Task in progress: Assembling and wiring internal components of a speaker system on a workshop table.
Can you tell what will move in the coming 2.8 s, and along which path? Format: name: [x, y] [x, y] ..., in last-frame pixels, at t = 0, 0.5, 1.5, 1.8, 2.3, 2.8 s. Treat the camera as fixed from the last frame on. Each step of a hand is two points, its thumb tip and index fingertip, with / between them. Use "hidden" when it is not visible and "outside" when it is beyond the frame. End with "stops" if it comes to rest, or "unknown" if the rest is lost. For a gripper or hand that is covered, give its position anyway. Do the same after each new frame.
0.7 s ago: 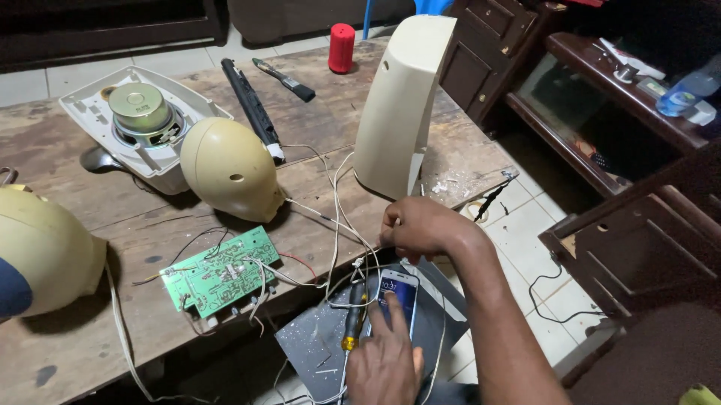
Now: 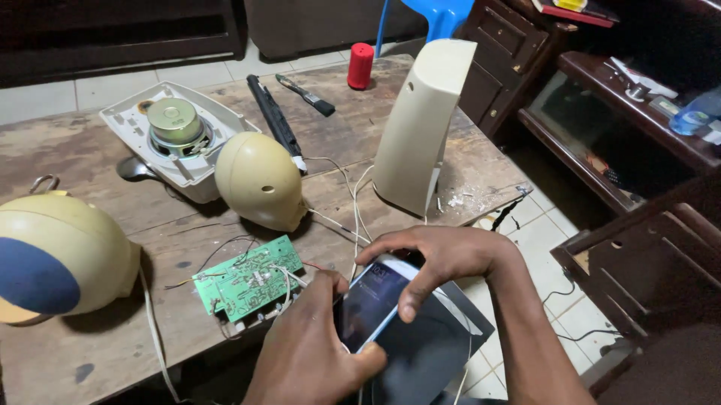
white smartphone in blue case: [374, 301] [373, 261] hidden hidden hidden hidden
white wire bundle: [293, 278] [240, 299] [302, 297] [279, 286] [312, 280] [336, 292]
left hand: [379, 346]/[346, 302] [246, 243]/[264, 267] [318, 269]/[334, 251] [296, 250]/[309, 254] [330, 267]/[334, 282] [367, 297]/[366, 315]
right hand: [408, 317]/[360, 264] [395, 297]/[362, 229] outside/[22, 333] [316, 256]/[314, 227] [329, 233]/[338, 234] [417, 149]/[421, 160]

